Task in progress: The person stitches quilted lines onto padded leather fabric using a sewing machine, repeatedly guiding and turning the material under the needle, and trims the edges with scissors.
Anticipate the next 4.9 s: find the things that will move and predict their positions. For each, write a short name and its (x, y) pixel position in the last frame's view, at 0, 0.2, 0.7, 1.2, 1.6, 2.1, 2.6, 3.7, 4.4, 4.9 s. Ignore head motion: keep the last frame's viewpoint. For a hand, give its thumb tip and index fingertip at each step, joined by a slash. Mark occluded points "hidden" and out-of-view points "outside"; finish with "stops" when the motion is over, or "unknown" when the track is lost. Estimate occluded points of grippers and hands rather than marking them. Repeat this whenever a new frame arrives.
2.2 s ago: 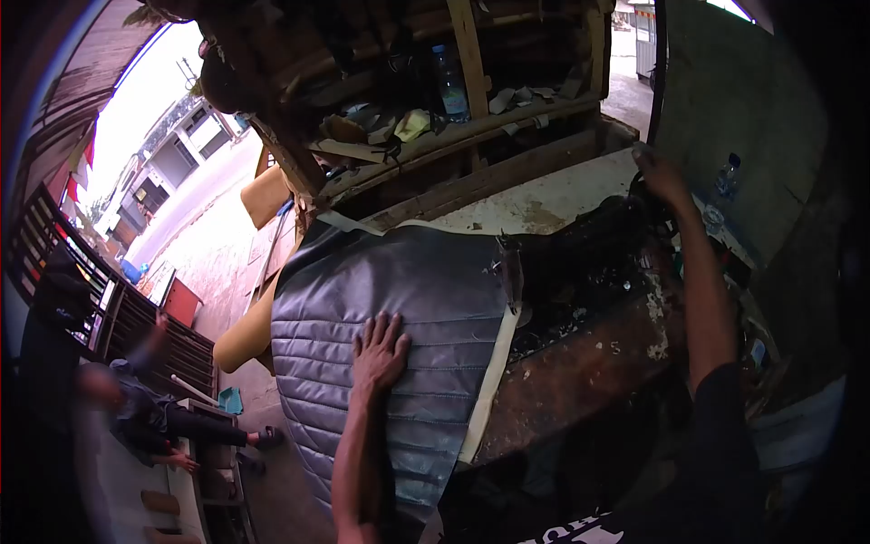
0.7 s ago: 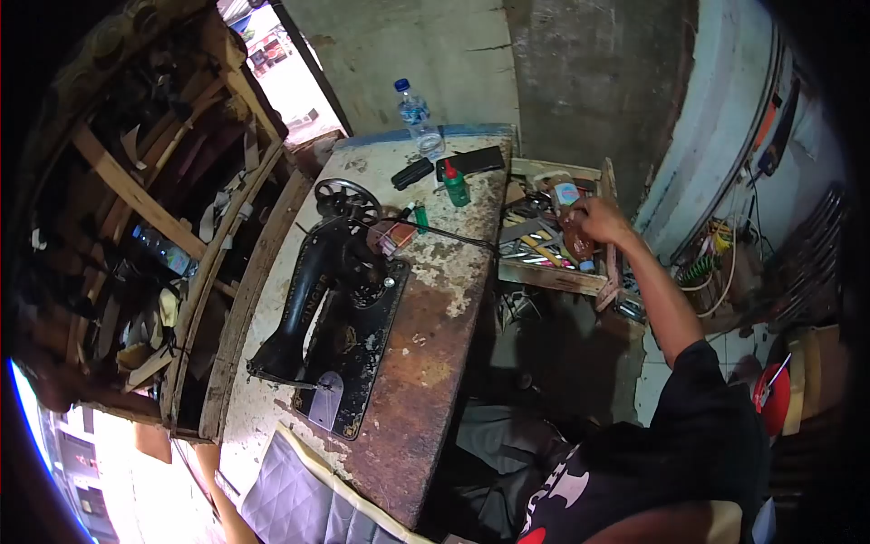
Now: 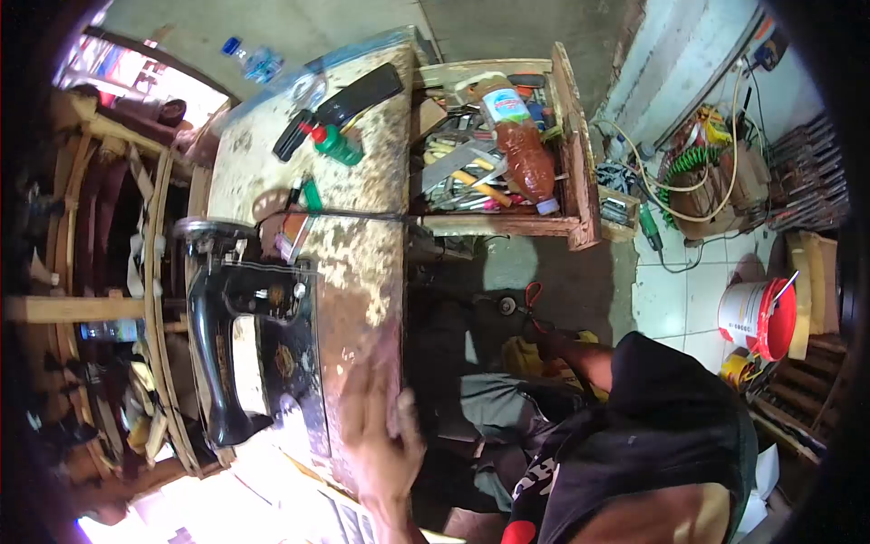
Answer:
grey quilted leather panel: (340, 517) (340, 517) (340, 517) (340, 517) (340, 517) (340, 517) (340, 517) (355, 533) stops
orange-handled scissors: (533, 307) (533, 307) hidden hidden hidden hidden (449, 444) (364, 492) (367, 482) (375, 477)
left hand: (400, 391)/(380, 361) (509, 226)/(504, 182) (561, 203)/(553, 172) (555, 200)/(545, 171) (551, 204)/(550, 173) (551, 213)/(525, 162) (373, 469)/(407, 445) (321, 512)/(307, 509) (320, 512)/(305, 509) unknown
right hand: (540, 347)/(542, 349) (531, 336)/(532, 338) (506, 305)/(507, 306) (501, 313)/(502, 313) (527, 308)/(527, 305) (546, 321)/(537, 310) (467, 481)/(435, 485) (333, 524)/(338, 511) (328, 499)/(347, 505) (341, 495)/(355, 494)

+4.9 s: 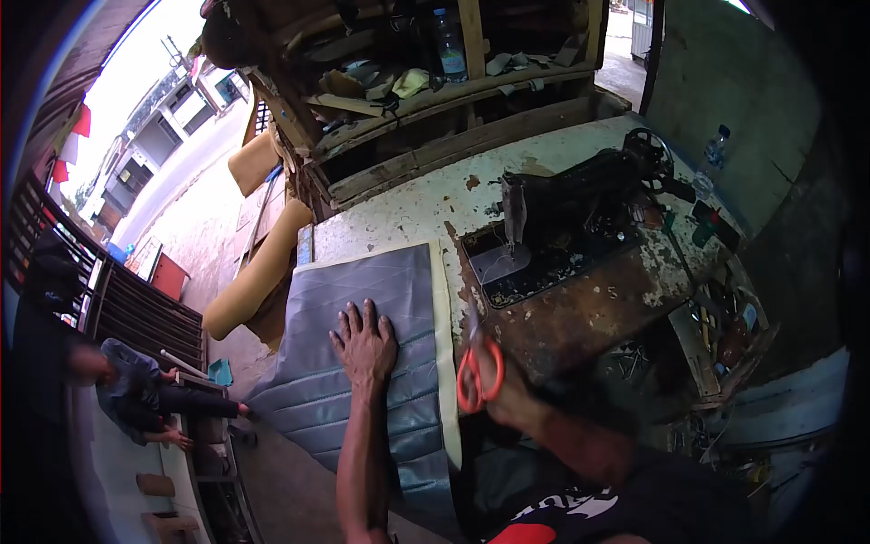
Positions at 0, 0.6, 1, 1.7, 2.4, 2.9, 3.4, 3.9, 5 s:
grey quilted leather panel: (366, 374) (367, 374) (369, 388) (433, 386) (473, 428) (523, 387) (527, 400) (504, 381) (518, 369)
orange-handled scissors: (478, 362) (483, 378) (676, 324) (737, 335) stops
right hand: (480, 336)/(461, 350) (490, 342)/(460, 374) (669, 311)/(666, 307) (573, 308)/(574, 290) (612, 415)/(604, 405) (686, 370)/(676, 347) (546, 261)/(541, 239) (534, 274)/(534, 267) (579, 309)/(561, 280)

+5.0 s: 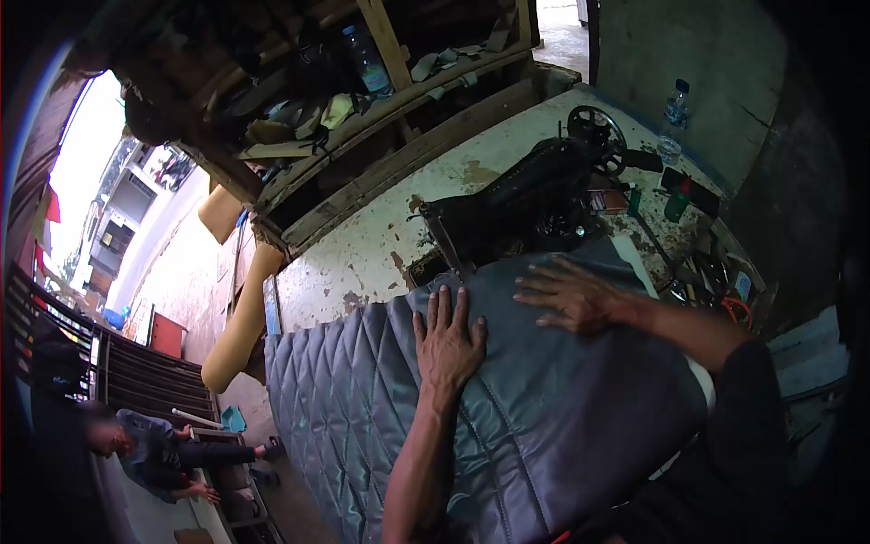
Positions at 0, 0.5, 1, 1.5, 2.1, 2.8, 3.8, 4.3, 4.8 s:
grey quilted leather panel: (478, 401) (476, 399) (475, 383) (478, 387) (474, 395) (470, 367) (457, 348) (447, 324) (439, 300)
right hand: (539, 325)/(516, 296) (507, 255)/(504, 255) (527, 252)/(519, 238) (569, 113)/(581, 114) (505, 330)/(496, 292) unknown

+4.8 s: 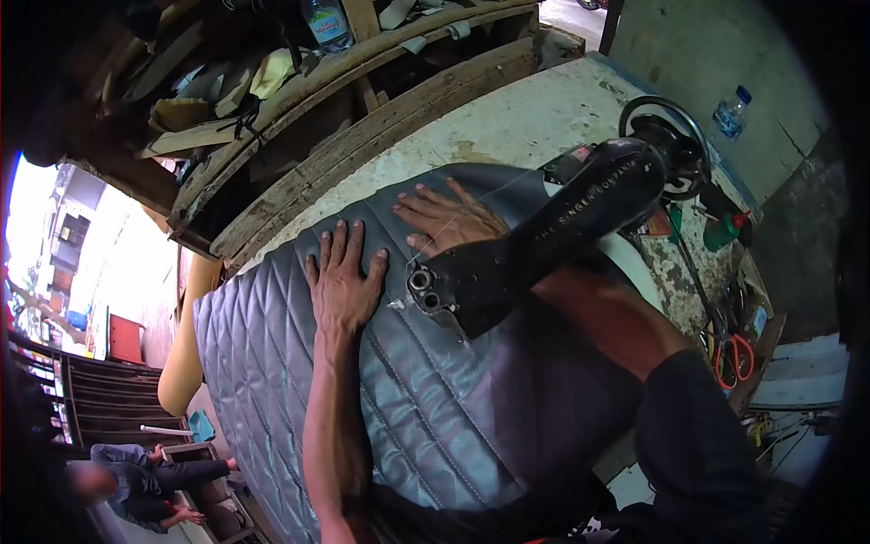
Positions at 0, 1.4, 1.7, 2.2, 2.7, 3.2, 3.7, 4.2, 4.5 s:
grey quilted leather panel: (421, 347) (387, 306) (383, 313) (400, 354) (427, 370) (418, 335) (399, 314) (384, 287) (377, 275)
left hand: (381, 254)/(356, 223) (349, 197)/(328, 177) (345, 194)/(327, 176) (339, 389)/(320, 352) (362, 374)/(334, 337) unknown
right hand: (412, 245)/(399, 207) (371, 185)/(369, 161) (370, 179)/(367, 157) (552, 376)/(542, 331) (476, 305)/(477, 292) (460, 291)/(449, 249) (444, 272)/(419, 229) (411, 240)/(400, 203) (400, 219)/(391, 190)

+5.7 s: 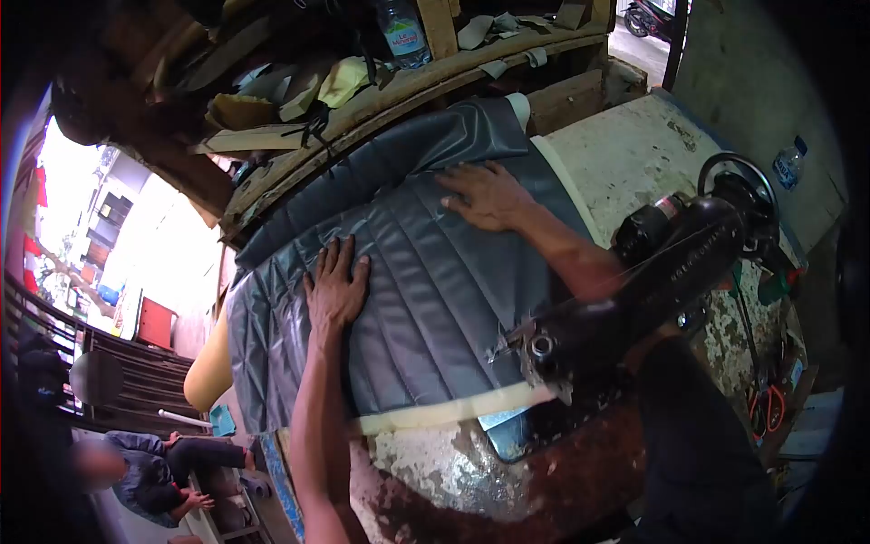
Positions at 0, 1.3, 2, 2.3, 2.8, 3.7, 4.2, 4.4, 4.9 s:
grey quilted leather panel: (401, 279) hidden (376, 483) (374, 480) (331, 475) (340, 500) (335, 489) (356, 502) (397, 541)
orange-handled scissors: (765, 404) (765, 404) (761, 405) (759, 406) (756, 407) (446, 520) (776, 405) (774, 390) (752, 373)
sewing machine handwheel: (738, 197) (738, 197) (719, 171) (736, 202) stops

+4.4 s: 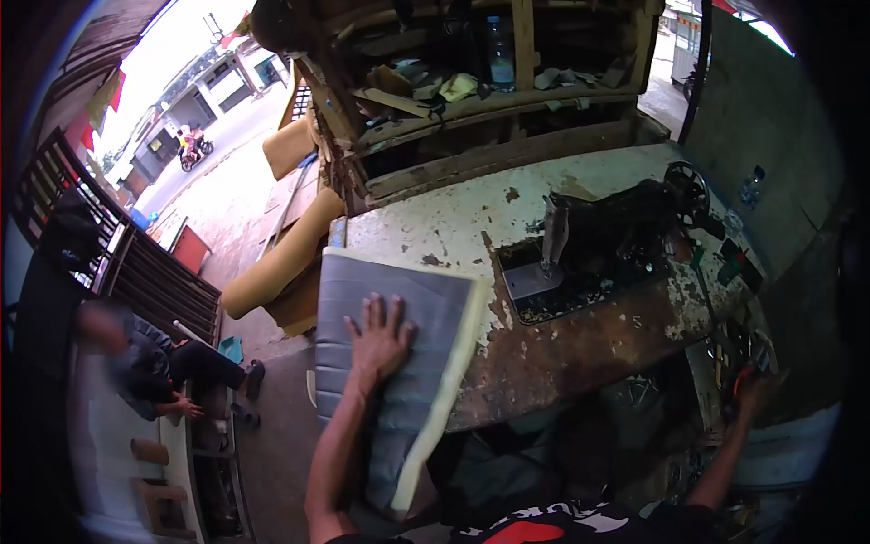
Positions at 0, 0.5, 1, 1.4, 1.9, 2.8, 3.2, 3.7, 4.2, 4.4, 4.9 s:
grey quilted leather panel: (391, 367) (432, 377) (435, 375) (458, 422) (459, 424) (454, 411) (434, 402) (473, 383) (457, 398) (454, 403) (453, 406)
orange-handled scissors: (744, 378) (723, 364) (749, 377) stops
left hand: (410, 326)/(393, 299) (524, 477)/(534, 435) (393, 314)/(378, 290) (461, 403)/(455, 363) unknown
right hand: (749, 364)/(759, 364) (742, 349)/(751, 352) (677, 361)/(681, 349) (574, 330)/(584, 330) (581, 324)/(588, 316) (563, 342)/(569, 338) (565, 340)/(566, 334) (568, 345)/(567, 328) (561, 348)/(559, 324) (560, 344)/(563, 319) (564, 333)/(566, 318)

